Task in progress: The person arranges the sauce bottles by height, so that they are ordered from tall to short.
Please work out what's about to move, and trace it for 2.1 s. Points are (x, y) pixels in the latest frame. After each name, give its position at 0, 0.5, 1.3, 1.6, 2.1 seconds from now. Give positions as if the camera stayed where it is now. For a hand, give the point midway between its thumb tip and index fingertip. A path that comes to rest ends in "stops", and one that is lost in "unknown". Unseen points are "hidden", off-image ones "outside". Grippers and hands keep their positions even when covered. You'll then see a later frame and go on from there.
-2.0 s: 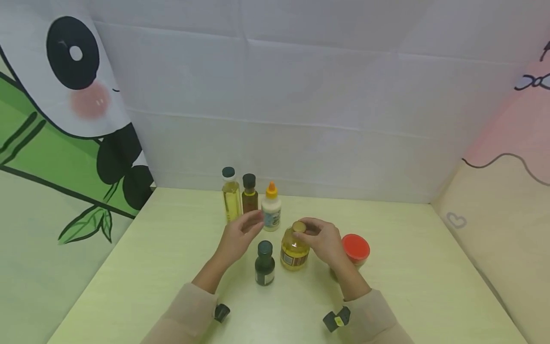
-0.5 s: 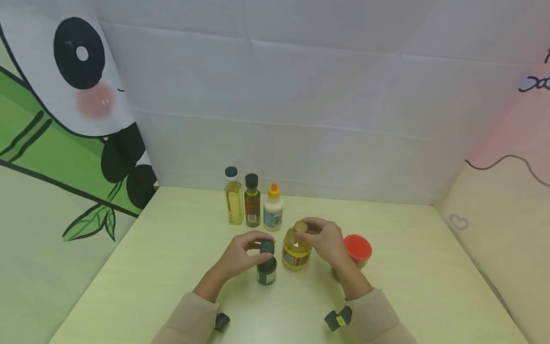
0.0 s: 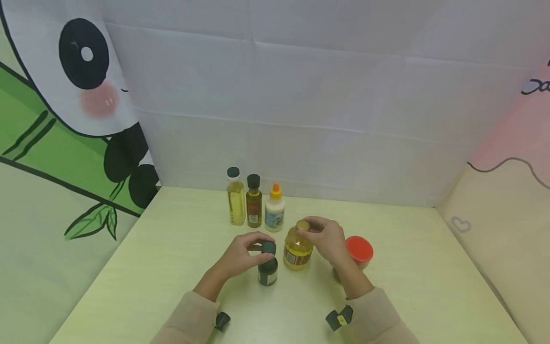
wide yellow bottle with gold cap: (298, 247) (297, 240) (296, 226) (297, 222) (297, 219)
right hand: (292, 226) (291, 218) (291, 203) (292, 200) (292, 196)

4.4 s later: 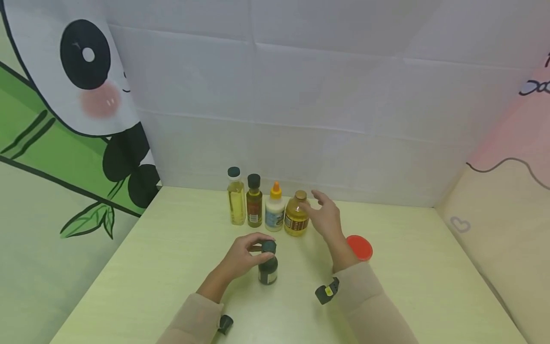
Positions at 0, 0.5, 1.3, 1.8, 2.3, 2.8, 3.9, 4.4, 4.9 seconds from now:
small dark bottle with dark cap: (268, 264) (268, 264) (268, 264) (268, 264) (268, 264) (268, 264) (270, 264) (281, 254) (293, 246)
left hand: (266, 247) (266, 247) (266, 247) (266, 247) (265, 248) (267, 246) (268, 245) (279, 235) (293, 227)
right hand: (299, 197) (306, 197) (319, 208) (329, 219) (337, 231) (343, 239) (346, 245) stops

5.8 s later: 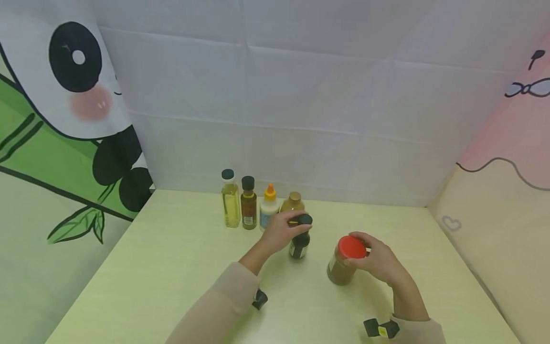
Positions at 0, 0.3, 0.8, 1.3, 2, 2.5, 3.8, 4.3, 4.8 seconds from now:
small dark bottle with dark cap: (300, 239) (305, 237) (313, 232) (315, 226) (316, 223) stops
brown jar with red lid: (345, 261) (345, 261) (348, 261) (349, 261) (348, 261) (348, 261) (349, 259) (349, 251) (351, 241)
left hand: (302, 220) (306, 219) (315, 214) (317, 209) (316, 203) stops
right hand: (338, 247) (339, 246) (341, 245) (341, 245) (341, 246) (341, 246) (342, 244) (342, 235) (344, 225)

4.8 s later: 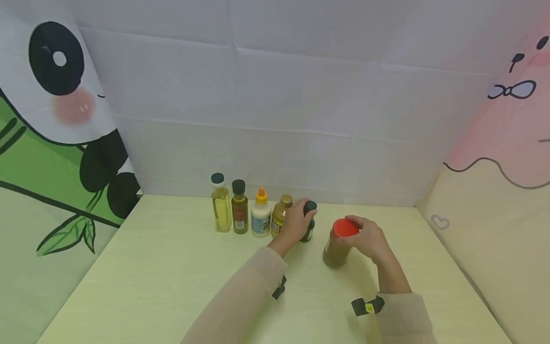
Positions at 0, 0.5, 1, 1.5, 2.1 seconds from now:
brown jar with red lid: (340, 243) (339, 236) (336, 231) (332, 226) (330, 224)
right hand: (334, 227) (332, 220) (328, 215) (325, 211) (324, 210)

